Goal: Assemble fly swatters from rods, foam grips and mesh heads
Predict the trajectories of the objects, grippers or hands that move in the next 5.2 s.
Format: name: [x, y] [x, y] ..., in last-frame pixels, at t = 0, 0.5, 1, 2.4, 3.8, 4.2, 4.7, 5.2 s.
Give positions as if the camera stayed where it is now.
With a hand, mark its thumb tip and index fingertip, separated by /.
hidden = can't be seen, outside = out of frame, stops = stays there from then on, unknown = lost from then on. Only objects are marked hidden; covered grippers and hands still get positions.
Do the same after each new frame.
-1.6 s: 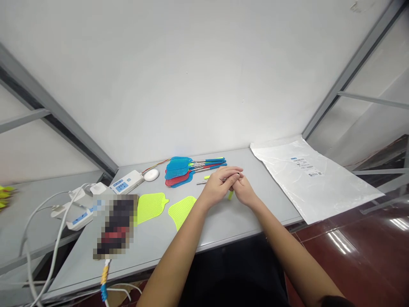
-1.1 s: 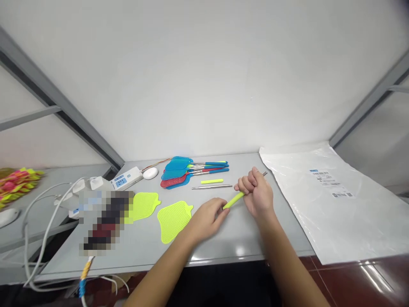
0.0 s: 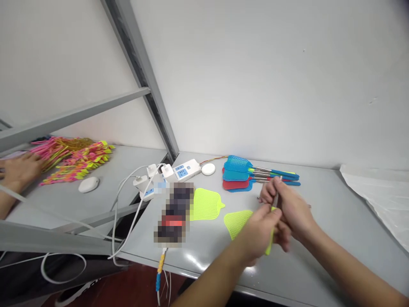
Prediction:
telescopic metal rod with lime grip: [273, 217] [231, 224] [239, 222] [278, 247] [269, 217] [268, 222] [283, 236] [298, 222]
lime mesh swatter head: [238, 223] [245, 231] [261, 218] [284, 187] [225, 161] [212, 186] [223, 196] [204, 206]
left hand: [281, 210]/[284, 219] [227, 206]/[234, 229] [243, 221]/[247, 236] [284, 243]/[290, 240] [264, 203]/[274, 203] [249, 207]/[263, 202] [267, 221]/[281, 225] [247, 211]/[258, 210]
right hand: [274, 177]/[271, 194] [257, 257]/[246, 219] [280, 232]/[267, 225] [297, 208]/[294, 215] [274, 228]/[271, 224] [275, 230]/[271, 229] [275, 240]/[287, 250] [315, 228]/[332, 240]

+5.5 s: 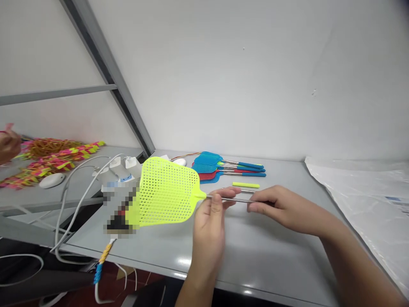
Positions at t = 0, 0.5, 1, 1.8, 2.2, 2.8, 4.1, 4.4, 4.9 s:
telescopic metal rod with lime grip: [243, 201] [223, 213] [247, 235] [217, 204] [205, 202] [203, 202] [221, 205] [219, 203] [227, 204]
lime mesh swatter head: [166, 193] [66, 207] [67, 195] [41, 157] [19, 156] [15, 173] [59, 180] [57, 176] [55, 176]
left hand: [219, 194]/[233, 194] [175, 206]/[198, 209] [138, 200]/[154, 211] [202, 197]/[219, 217] [163, 188]/[176, 205] [157, 186]/[172, 200] [166, 195]/[179, 190] [170, 191]/[182, 187] [172, 189]/[183, 187]
right hand: [252, 209]/[258, 221] [243, 217]/[261, 227] [305, 256]/[327, 272] [291, 233]/[304, 242] [312, 235]/[329, 244] [328, 228]/[334, 233] [310, 225]/[308, 221] [310, 226]/[308, 221] [315, 228]/[312, 222]

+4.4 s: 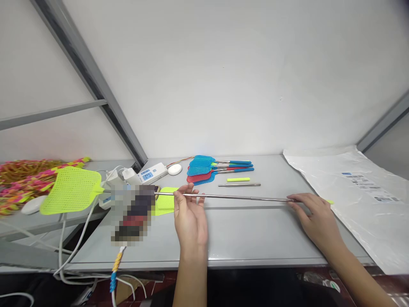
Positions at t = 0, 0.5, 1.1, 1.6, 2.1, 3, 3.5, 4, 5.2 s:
telescopic metal rod with lime grip: [219, 196] [225, 196] [259, 202] [261, 203] [265, 205] [275, 206] [283, 210] [288, 213] [228, 215]
lime mesh swatter head: [72, 190] [71, 190] [105, 179] [104, 198] [128, 199] [160, 196] [171, 194] [194, 193] [87, 227]
left hand: [175, 191]/[185, 187] [178, 189]/[186, 187] [210, 191]/[223, 190] [161, 197]/[171, 193] [169, 197]/[182, 188] [170, 195]/[183, 185] [196, 194]/[207, 187] [210, 194]/[221, 188] [112, 227]/[140, 214]
right hand: [291, 203]/[289, 200] [294, 203]/[292, 200] [291, 209]/[293, 207] [292, 207]/[293, 206] [292, 209]/[293, 209] [288, 208]/[291, 209] [287, 211]/[290, 212] [278, 213]/[278, 211] [283, 212]/[282, 212]

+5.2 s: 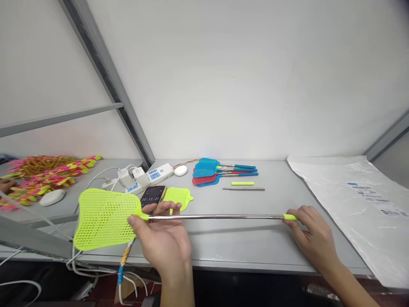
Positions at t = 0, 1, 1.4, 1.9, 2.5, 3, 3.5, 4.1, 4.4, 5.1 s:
telescopic metal rod with lime grip: [233, 217] [262, 224] [267, 226] [250, 217] [258, 218] [259, 220] [259, 224] [253, 215] [244, 165] [229, 165]
lime mesh swatter head: [107, 218] [192, 198] [217, 198] [208, 196] [215, 191] [212, 196] [210, 198] [204, 190] [203, 153] [202, 166]
left hand: [128, 220]/[152, 209] [217, 204]/[233, 205] [237, 208]/[256, 211] [198, 199]/[198, 189] [203, 196]/[196, 187] [231, 207]/[233, 210] [229, 206]/[238, 209] [220, 193]/[229, 193] [208, 153]/[211, 152] [218, 171]/[217, 162]
right hand: [287, 217]/[286, 217] [275, 229]/[277, 230] [268, 233]/[271, 240] [263, 228]/[258, 224] [262, 227]/[261, 227] [263, 228]/[256, 226] [264, 228]/[264, 241] [262, 222]/[257, 219] [256, 170]/[254, 171] [239, 164]/[237, 168]

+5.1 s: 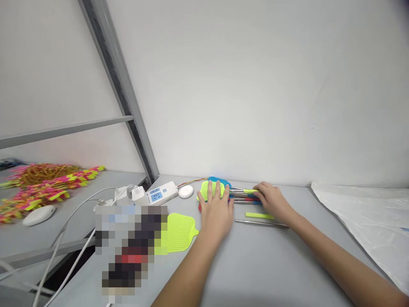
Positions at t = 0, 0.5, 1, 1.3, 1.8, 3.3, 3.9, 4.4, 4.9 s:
telescopic metal rod: [260, 223] [260, 223] [260, 223] [256, 224] [247, 223] [235, 207] [260, 207] [265, 208] [279, 212]
lime foam grip: [259, 216] [259, 216] [259, 216] [259, 218] [261, 223] [264, 230] [266, 242] [269, 241] [275, 236]
left hand: [232, 198]/[230, 186] [233, 204]/[226, 189] [261, 222]/[259, 213] [254, 225]/[251, 217] [253, 221]/[250, 221] [233, 200]/[236, 205] [269, 221]/[268, 226] [274, 224]/[270, 228] [272, 247]/[267, 250]
right hand: [256, 189]/[253, 194] [258, 194]/[256, 193] [267, 222]/[262, 217] [263, 228]/[260, 217] [263, 228]/[264, 231] [262, 233]/[257, 237] [263, 231]/[259, 240] [289, 217]/[274, 209] [289, 199]/[281, 209]

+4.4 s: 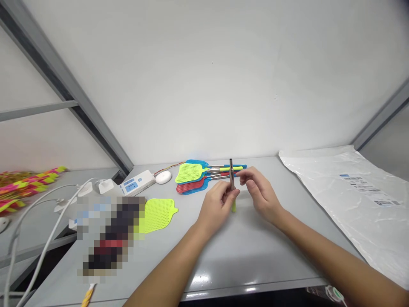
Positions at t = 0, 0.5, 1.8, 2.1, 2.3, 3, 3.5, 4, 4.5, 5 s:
telescopic metal rod: [232, 179] [242, 180] [241, 185] [239, 186] [241, 186] [241, 186] [242, 186] [255, 177] [257, 177] [250, 177]
lime foam grip: [234, 205] [238, 199] [237, 203] [237, 204] [237, 204] [237, 201] [237, 201] [243, 195] [249, 192] [243, 194]
left hand: [237, 191]/[236, 195] [240, 210]/[236, 213] [223, 190]/[231, 189] [218, 185]/[224, 186] [217, 185]/[223, 186] [223, 195]/[231, 193] [228, 208]/[236, 208] [239, 208]/[238, 212] [243, 207]/[236, 217] [245, 214]/[234, 215]
right hand: [246, 181]/[236, 177] [243, 165]/[239, 175] [241, 172]/[239, 183] [239, 174]/[238, 184] [242, 172]/[240, 182] [242, 174]/[238, 183] [242, 176]/[239, 184] [264, 161]/[256, 170] [266, 158]/[259, 166] [252, 170]/[244, 179]

